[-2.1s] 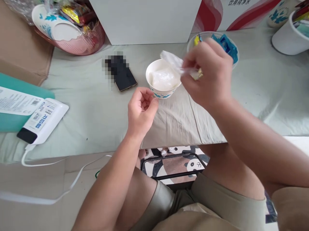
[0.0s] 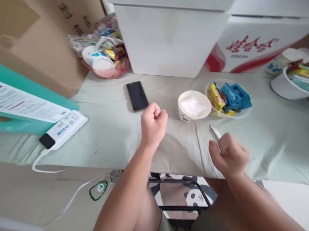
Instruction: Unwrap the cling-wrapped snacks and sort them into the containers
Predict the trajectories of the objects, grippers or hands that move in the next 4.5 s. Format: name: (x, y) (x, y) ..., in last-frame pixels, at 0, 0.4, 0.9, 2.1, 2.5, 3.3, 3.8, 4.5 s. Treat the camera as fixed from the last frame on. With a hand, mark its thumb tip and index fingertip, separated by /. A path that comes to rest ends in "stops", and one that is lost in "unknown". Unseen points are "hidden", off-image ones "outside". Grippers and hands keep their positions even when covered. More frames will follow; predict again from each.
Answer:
pink plastic basket: (106, 64) (106, 64) (107, 66) (97, 85) stops
bundle of snack packets: (107, 44) (107, 44) (108, 49) (124, 47) (173, 111) (187, 127) (181, 123) (171, 114)
large clear cling wrap sheet: hidden (77, 42) (102, 49) (113, 50) (155, 118) (200, 136) (190, 129) (180, 121)
white utility knife: (215, 133) (215, 133) (215, 133) (215, 133) (215, 133) (228, 148) (209, 152) (190, 158)
left hand: (164, 114)/(153, 119) (125, 107)/(112, 121) (127, 108)/(113, 121) (128, 106)/(118, 121) (164, 112)/(165, 103) (206, 156)/(174, 104) (181, 142)/(186, 129) (177, 136)/(173, 124)
right hand: (207, 141)/(222, 155) (119, 83)/(117, 81) (115, 67)/(102, 46) (125, 45)/(120, 43) (176, 141)/(170, 128) (228, 152)/(221, 152) (214, 158)/(201, 156) (186, 163)/(181, 172)

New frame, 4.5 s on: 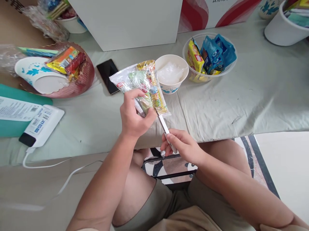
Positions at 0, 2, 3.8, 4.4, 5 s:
bundle of snack packets: (141, 87) (176, 127) (176, 122) (180, 115) (179, 114)
large clear cling wrap sheet: (141, 88) (165, 146) (162, 133) (176, 125) (176, 114)
white utility knife: (166, 128) (222, 103) stops
left hand: (152, 109)/(142, 96) (177, 129)/(175, 100) (173, 119)/(172, 99) (179, 110)/(173, 100) (167, 106)/(164, 113)
right hand: (162, 133)/(163, 144) (190, 118)/(190, 117) (206, 96)/(208, 95) (192, 107)/(194, 110) (192, 110)/(192, 103)

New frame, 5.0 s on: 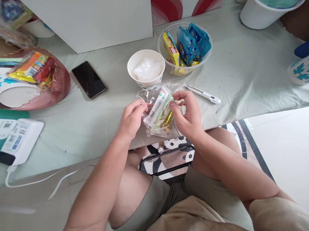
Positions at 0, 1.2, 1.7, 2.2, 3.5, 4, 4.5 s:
bundle of snack packets: (160, 111) (154, 115) (169, 125) (155, 120) (168, 116) (156, 128) (153, 128)
large clear cling wrap sheet: (157, 112) (144, 121) hidden hidden hidden (101, 118) (77, 116)
left hand: (147, 105)/(146, 112) (130, 107)/(127, 110) unknown
right hand: (171, 106)/(171, 98) (167, 127)/(165, 118) (175, 106)/(160, 107) (164, 116)/(151, 116) (169, 122)/(164, 109) (165, 128)/(156, 123) (158, 125)/(146, 123)

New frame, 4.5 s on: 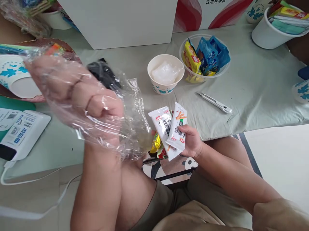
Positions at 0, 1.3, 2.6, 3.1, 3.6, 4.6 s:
bundle of snack packets: (168, 132) (200, 49) (205, 50) stops
large clear cling wrap sheet: (104, 112) (137, 109) (158, 122) (174, 107) (172, 108) (166, 117)
left hand: (35, 60)/(46, 84) (94, 72)/(103, 88) (127, 89)/(128, 99) (150, 96)/(144, 103) (137, 91)/(133, 109) (140, 105)/(138, 110)
right hand: (176, 129)/(161, 126) (206, 29)/(211, 18) (185, 96)/(186, 100) (212, 88)/(209, 84) (204, 90)/(201, 97) (195, 100)/(191, 109)

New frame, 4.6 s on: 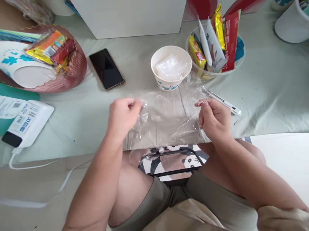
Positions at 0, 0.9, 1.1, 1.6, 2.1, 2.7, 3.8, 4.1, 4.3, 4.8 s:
large clear cling wrap sheet: (168, 116) (157, 140) (157, 130) (158, 126) (147, 127) (182, 138) (181, 127) (181, 126) (180, 128) (176, 131)
left hand: (141, 101)/(140, 106) (139, 88)/(136, 97) (134, 89)/(130, 97) (133, 91)/(128, 98) (113, 94)/(110, 92) (185, 103)/(183, 118) (182, 104)/(180, 116) (182, 118)/(179, 118) (179, 119)/(176, 119) (176, 118)/(174, 120)
right hand: (201, 99)/(195, 108) (183, 116)/(183, 102) (195, 104)/(195, 104) (203, 98)/(203, 101) (195, 107)/(199, 106) (193, 110)/(191, 109) (193, 112)/(193, 118) (187, 118)/(187, 116) (185, 122)/(193, 121) (184, 124)/(193, 121)

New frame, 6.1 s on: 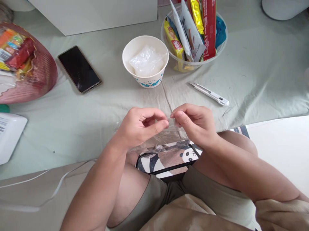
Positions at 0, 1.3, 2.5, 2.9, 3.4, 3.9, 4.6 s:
large clear cling wrap sheet: (159, 135) (160, 133) (160, 132) (162, 133) (164, 133) (160, 128) (156, 130)
left hand: (168, 123)/(166, 127) (173, 113)/(169, 117) (168, 117)/(161, 119) (171, 120)/(164, 121) (170, 119)/(167, 120) (159, 110)/(152, 112) (151, 112)/(148, 113)
right hand: (171, 113)/(170, 123) (168, 127)/(175, 122) (173, 117)/(175, 121) (168, 117)/(171, 120) (175, 113)/(174, 120) (182, 102)/(183, 109) (169, 106)/(176, 107)

